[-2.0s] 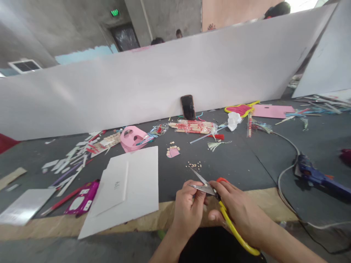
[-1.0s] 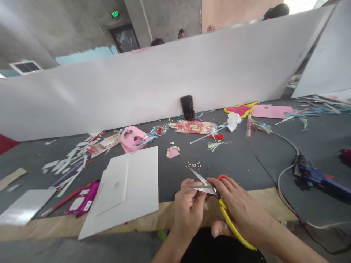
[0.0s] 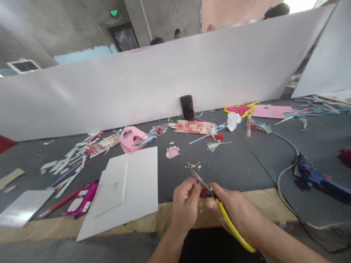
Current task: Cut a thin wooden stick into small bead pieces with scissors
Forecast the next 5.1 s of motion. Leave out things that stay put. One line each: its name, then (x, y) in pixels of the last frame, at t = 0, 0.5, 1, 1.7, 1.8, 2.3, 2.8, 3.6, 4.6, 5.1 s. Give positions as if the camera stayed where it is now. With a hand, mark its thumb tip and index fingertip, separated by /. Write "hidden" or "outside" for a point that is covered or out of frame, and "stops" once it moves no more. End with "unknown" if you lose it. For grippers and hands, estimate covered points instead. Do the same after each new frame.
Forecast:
scissors with red and yellow handles: (217, 200) (234, 161) (233, 161) (237, 156) stops
thin wooden stick: (198, 183) (186, 180) hidden hidden hidden hidden hidden hidden hidden hidden
left hand: (200, 181)/(205, 191) (185, 179)/(189, 184) (183, 188)/(188, 191) (185, 190)/(190, 195) (185, 190)/(190, 196) (185, 191)/(189, 197) (177, 185)/(185, 188) (191, 157)/(194, 155) (165, 148)/(169, 148) (163, 149)/(166, 148)
right hand: (210, 200)/(208, 197) (231, 165)/(233, 157) (225, 152)/(226, 152) unknown

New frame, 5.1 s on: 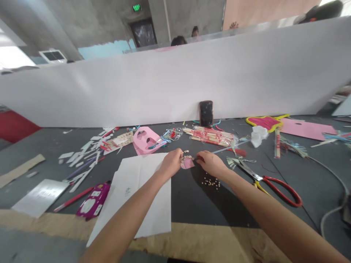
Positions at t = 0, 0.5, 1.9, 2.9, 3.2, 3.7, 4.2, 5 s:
left hand: (178, 159)/(182, 159) (178, 152)/(182, 151) (182, 176)/(185, 177) (184, 178)/(186, 178) stops
right hand: (196, 161)/(196, 157) (194, 155)/(193, 155) (195, 158)/(193, 160) (191, 159)/(192, 160) (194, 158)/(193, 158) (194, 158)/(192, 160) (194, 160)/(192, 161) (192, 161)/(194, 163)

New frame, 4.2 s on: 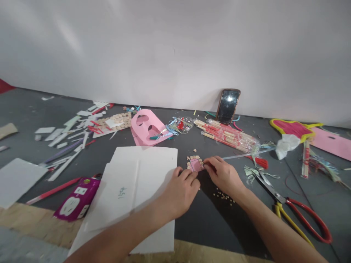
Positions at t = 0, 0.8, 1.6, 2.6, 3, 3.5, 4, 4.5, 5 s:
scissors with red and yellow handles: (284, 203) (284, 203) (284, 203) (284, 203) (284, 203) (281, 204) (309, 216) (260, 232) (255, 234)
thin wooden stick: hidden hidden hidden (206, 234) (224, 258) (225, 238) (233, 207) (232, 201) (238, 213)
left hand: (193, 187)/(195, 186) (193, 188)/(196, 187) (194, 187)/(196, 186) (203, 236)/(208, 230) (217, 252)/(224, 252) (223, 236)/(227, 237) (230, 208)/(234, 205) (228, 199)/(229, 195) (240, 213)/(239, 214)
right hand: (207, 165)/(203, 164) (203, 165)/(205, 168) (211, 160)/(202, 156) outside outside/(296, 262) (293, 225)/(289, 210) (314, 240)/(313, 211) (258, 249)/(262, 226) (251, 247)/(256, 219)

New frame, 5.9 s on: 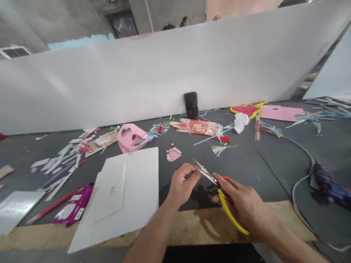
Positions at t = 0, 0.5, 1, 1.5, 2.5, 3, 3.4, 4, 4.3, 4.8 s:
right hand: (218, 193)/(213, 175) (216, 194)/(212, 175) (215, 196)/(214, 175) (216, 193)/(213, 176) (215, 194)/(212, 176) (217, 195)/(213, 174) (225, 197)/(214, 174) (215, 193)/(212, 176) (213, 191)/(212, 175) (216, 190)/(221, 185)

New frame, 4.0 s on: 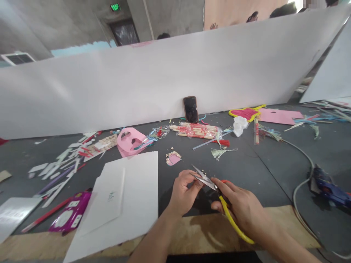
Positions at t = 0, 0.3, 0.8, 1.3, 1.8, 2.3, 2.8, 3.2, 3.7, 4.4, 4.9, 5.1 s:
scissors with red and yellow handles: (220, 195) (219, 192) (221, 192) (220, 191) (220, 192) (221, 192) (221, 191) (220, 192) (220, 191) (218, 184) stops
left hand: (203, 178)/(206, 184) (203, 179)/(204, 181) (203, 179)/(204, 181) (201, 178)/(203, 182) (202, 179)/(204, 182) (203, 178)/(205, 182) (203, 178)/(206, 185) (203, 178)/(205, 182) (200, 177)/(202, 178) stops
right hand: (215, 199)/(212, 180) (213, 196)/(212, 179) (216, 194)/(221, 189) (213, 201)/(220, 187) (219, 194)/(223, 192) (218, 192)/(221, 192) (215, 200)/(222, 190) (218, 194)/(221, 192) (216, 195)/(222, 193) (213, 185)/(218, 178) (212, 183)/(212, 178) (212, 184)/(216, 183)

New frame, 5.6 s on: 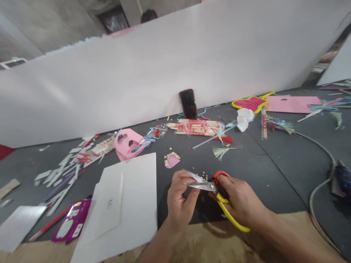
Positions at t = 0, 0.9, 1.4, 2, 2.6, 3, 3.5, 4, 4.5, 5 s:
scissors with red and yellow handles: (217, 191) (234, 220) (232, 220) (230, 217) (231, 221) (231, 219) (232, 223) (231, 219) (234, 224) (231, 221)
thin wooden stick: (199, 186) (211, 210) (210, 210) (208, 213) (211, 213) (209, 216) (211, 214) (210, 216) (213, 219) (210, 214)
left hand: (197, 184)/(198, 186) (210, 209)/(216, 214) (206, 208)/(212, 212) (209, 211)/(214, 218) (207, 210)/(212, 216) (206, 212)/(215, 218) (207, 213)/(214, 220) (209, 213)/(217, 220) (212, 216)/(220, 225) (205, 212)/(212, 214)
right hand: (214, 190)/(217, 190) (228, 223)/(230, 214) (225, 221)/(230, 219) (228, 226)/(228, 214) (224, 224)/(228, 214) (239, 233)/(228, 214) (227, 222)/(228, 219) (228, 230)/(228, 214) (225, 227)/(231, 222) (226, 225)/(228, 217)

